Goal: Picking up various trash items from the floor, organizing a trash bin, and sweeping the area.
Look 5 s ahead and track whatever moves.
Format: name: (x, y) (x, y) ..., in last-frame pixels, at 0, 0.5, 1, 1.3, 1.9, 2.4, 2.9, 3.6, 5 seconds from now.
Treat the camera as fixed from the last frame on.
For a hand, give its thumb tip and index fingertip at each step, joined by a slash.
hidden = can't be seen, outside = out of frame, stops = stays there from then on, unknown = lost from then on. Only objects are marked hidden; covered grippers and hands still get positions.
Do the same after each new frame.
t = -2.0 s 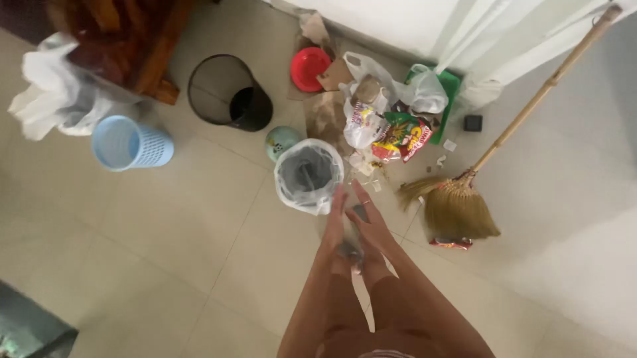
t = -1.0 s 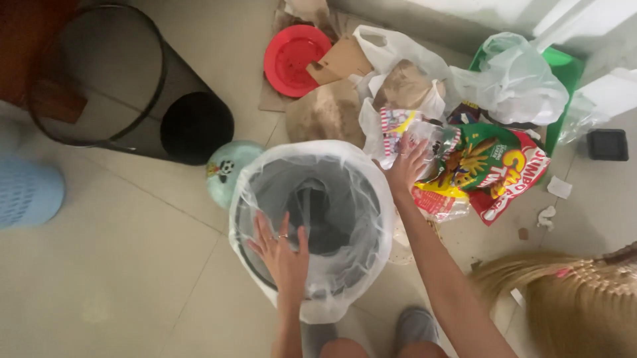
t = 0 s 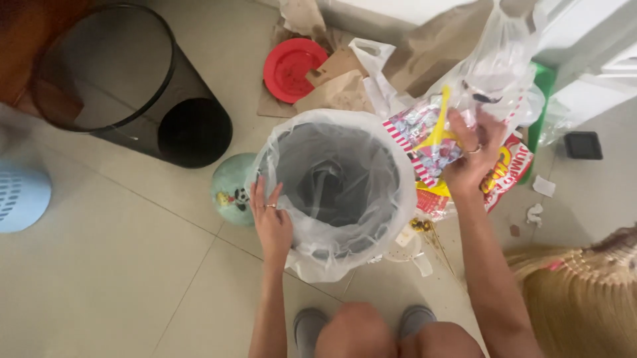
gray trash bin with white liner: (333, 191) (339, 194) (326, 199) (326, 199) (326, 199) (306, 185) (302, 167) (304, 169) (281, 162)
striped plastic bag bunched with brown paper: (453, 104) (321, 182) (329, 155) (337, 170) (333, 186) (351, 166) stops
clear plastic cup: (401, 245) (401, 245) (401, 245) (401, 245) (401, 245) (386, 232) (327, 163) (327, 146) hidden
green and red jumbo snack bag: (501, 171) (501, 171) (501, 171) (501, 171) (501, 171) (501, 171) (501, 171) (442, 151) (292, 143)
crumpled white tissue: hidden hidden hidden hidden (418, 128) (418, 128) (418, 128) (418, 128) (374, 124)
left hand: (277, 211)/(280, 184) (276, 197)/(265, 180) (297, 206)/(293, 194) (333, 188)/(330, 156) (340, 208)/(333, 194) (361, 238)/(360, 219) (325, 219)/(312, 209) (379, 203)/(375, 186) (328, 216)/(319, 205)
right hand: (454, 141)/(452, 115) (361, 211)/(334, 187) (347, 223)/(356, 211) (374, 243)/(364, 233) (421, 203)/(416, 192) (381, 257)/(396, 216) (327, 208)/(356, 138) (421, 168)/(441, 150) (365, 134)/(378, 114)

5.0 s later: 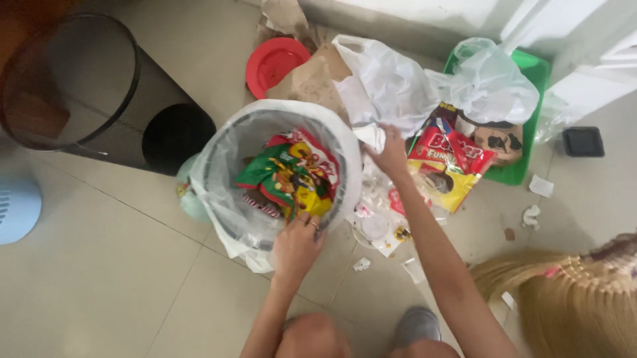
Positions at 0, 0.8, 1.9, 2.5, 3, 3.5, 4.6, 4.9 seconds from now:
gray trash bin with white liner: (276, 181) (260, 164) (279, 188) (279, 188) (279, 188) (280, 184) (284, 167) (284, 167)
crumpled white tissue: (369, 137) hidden (262, 182) (292, 130) stops
stained brown paper sheet: (314, 82) (324, 84) (237, 128) (297, 175) (263, 173) (273, 184) stops
clear wrapper with red print: (396, 201) (396, 201) (355, 194) (343, 209) (316, 179) (311, 193) hidden hidden
red and yellow Better snack bag: (446, 165) (446, 165) (446, 165) (446, 165) (446, 165) (442, 181) (296, 171) (291, 170)
left hand: (325, 233)/(315, 223) (309, 219)/(301, 210) (286, 212)/(203, 176) (326, 209)/(316, 198) (265, 213)/(271, 192) (367, 200)/(375, 185) (305, 183)/(304, 162) (295, 179)/(295, 185)
right hand: (366, 143)/(379, 122) (355, 152)/(370, 126) (284, 160)/(284, 140) (339, 224)/(342, 179) (297, 206)/(295, 199) (427, 180)/(439, 163) (299, 203)/(298, 181) (304, 212)/(312, 207)

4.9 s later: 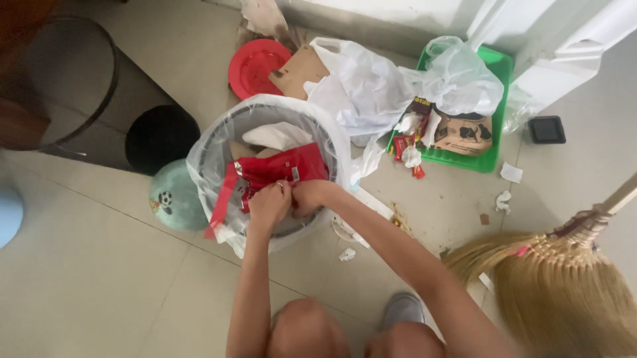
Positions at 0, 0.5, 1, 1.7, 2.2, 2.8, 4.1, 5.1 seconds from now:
gray trash bin with white liner: (269, 171) (261, 174) (254, 175) (269, 179) (255, 202) (255, 202) (255, 202) (285, 202)
red and yellow Better snack bag: (279, 176) (260, 172) (249, 166) (264, 173) (212, 194) hidden hidden hidden
white plastic bag with cardboard piece: (346, 84) (342, 86) (336, 92) (357, 91) (243, 142) (227, 160) (255, 181) (325, 122)
left hand: (285, 184)/(284, 190) (321, 187)/(299, 172) (326, 199)/(301, 176) (324, 219)/(307, 195) (282, 195)/(251, 173) (270, 204)/(252, 189) (276, 206)/(269, 187) (339, 224)/(340, 208)
right hand: (295, 216)/(302, 211) (340, 131)/(355, 98) (354, 127)/(350, 121) (413, 99)/(423, 80) (335, 165)/(344, 138) (302, 216)/(285, 186) (301, 214)/(282, 185) (346, 222)/(341, 216)

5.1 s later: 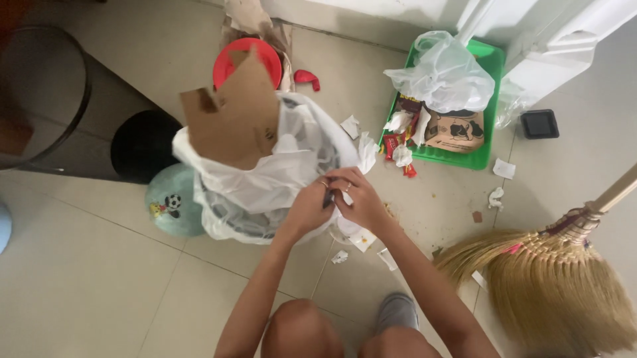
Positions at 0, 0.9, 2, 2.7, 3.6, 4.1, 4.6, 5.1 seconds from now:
gray trash bin with white liner: (274, 171) (317, 115) stops
translucent white plastic bag: (445, 76) (445, 76) (502, 104) (423, 169) (403, 191) (438, 117) (297, 83) (294, 109)
printed brown cardboard food box: (455, 130) (455, 130) (432, 139) (443, 220) (431, 177) (488, 78) (334, 68) (319, 78)
white folded napkin: hidden hidden (476, 142) hidden (371, 226) stops
left hand: (329, 198)/(330, 182) (405, 176)/(404, 153) (405, 179)/(404, 167) (403, 181)/(385, 172) (408, 209)/(383, 185) (429, 152)/(403, 98) (310, 123)/(282, 86) (308, 145)/(292, 114)
right hand: (336, 194)/(331, 188) (404, 132)/(440, 93) (466, 151)/(478, 141) (400, 220)/(407, 201) (420, 202)/(451, 194) (453, 152)/(500, 117) (323, 134)/(353, 102) (325, 119)/(325, 62)

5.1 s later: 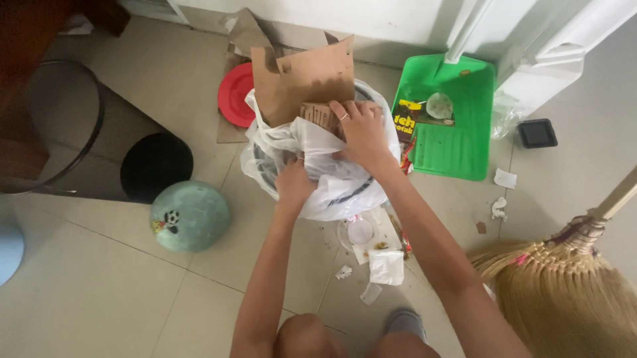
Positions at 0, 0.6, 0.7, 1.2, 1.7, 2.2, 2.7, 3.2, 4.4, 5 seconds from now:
gray trash bin with white liner: (320, 154) (320, 154) (320, 154) (325, 150) (315, 155) (310, 149) (308, 151) (323, 158) stops
translucent white plastic bag: (304, 149) (292, 144) (293, 143) (277, 163) stops
printed brown cardboard food box: (328, 117) (335, 117) (335, 115) (339, 120) (325, 125) (323, 119) (329, 118) (357, 138) stops
brown and yellow Teh Kotak carton: (405, 118) (405, 118) (405, 118) (405, 118) (405, 118) (403, 126) (380, 206) (386, 243) (387, 250) (368, 248)
round white paper liner: (439, 105) (439, 105) (439, 105) (439, 105) (439, 105) (425, 107) (402, 178) (411, 217) (398, 228) (398, 228)
white folded napkin: (386, 266) (386, 266) (386, 266) (386, 266) (386, 266) (386, 266) (386, 266) (415, 302) (430, 292) (408, 297)
bunch of red wrappers and tissues: (410, 173) (410, 173) (410, 173) (402, 159) (404, 157) (404, 157) (404, 157) (421, 276) (426, 266) (386, 285)
left hand: (319, 181)/(301, 150) (323, 178)/(287, 135) (333, 175)/(297, 128) (378, 181)/(374, 153) (383, 172)/(376, 147) (376, 170)/(375, 139) (373, 168)/(375, 141) (386, 209)/(393, 186) (335, 263)/(333, 255) (354, 267)/(338, 258)
right hand: (336, 157)/(334, 102) (331, 163)/(335, 98) (326, 162)/(337, 97) (399, 162)/(410, 151) (415, 122)/(431, 109) (409, 113)/(409, 109) (383, 195)/(384, 188) (400, 238)/(406, 221) (435, 274)/(454, 258) (365, 269)/(384, 236)

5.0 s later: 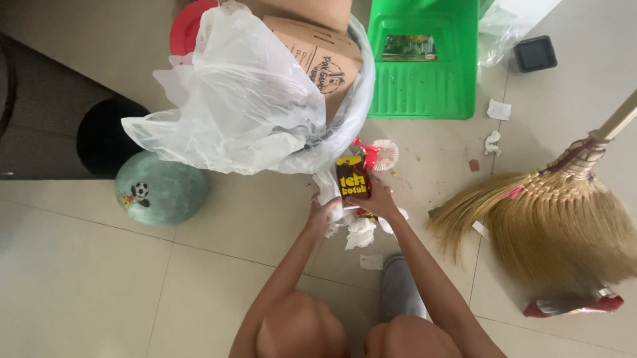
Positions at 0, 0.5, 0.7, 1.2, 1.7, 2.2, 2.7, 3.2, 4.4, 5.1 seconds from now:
brown and yellow Teh Kotak carton: (351, 178) (357, 180) (378, 175) (376, 65) (316, 40) (341, 53) (336, 62) (327, 70) (332, 87) (273, 122)
bunch of red wrappers and tissues: (366, 209) (368, 211) (366, 188) (351, 73) (317, 69) (343, 66) (338, 75) (333, 75) (324, 102) (256, 149)
left hand: (339, 199)/(323, 192) (350, 201)/(337, 190) (375, 205)/(355, 178) (337, 109)/(320, 75) (304, 103)/(269, 56) (322, 108)/(308, 85) (317, 117)/(304, 97) (303, 112)/(298, 89) (319, 125)/(311, 90) (434, 126)/(443, 116)
right hand: (349, 199)/(368, 165) (354, 208)/(360, 174) (372, 204)/(379, 170) (362, 138)/(381, 48) (311, 118)/(309, 78) (343, 128)/(372, 85) (322, 104)/(310, 87) (311, 97)/(298, 82) (344, 139)/(330, 114) (468, 98)/(477, 64)

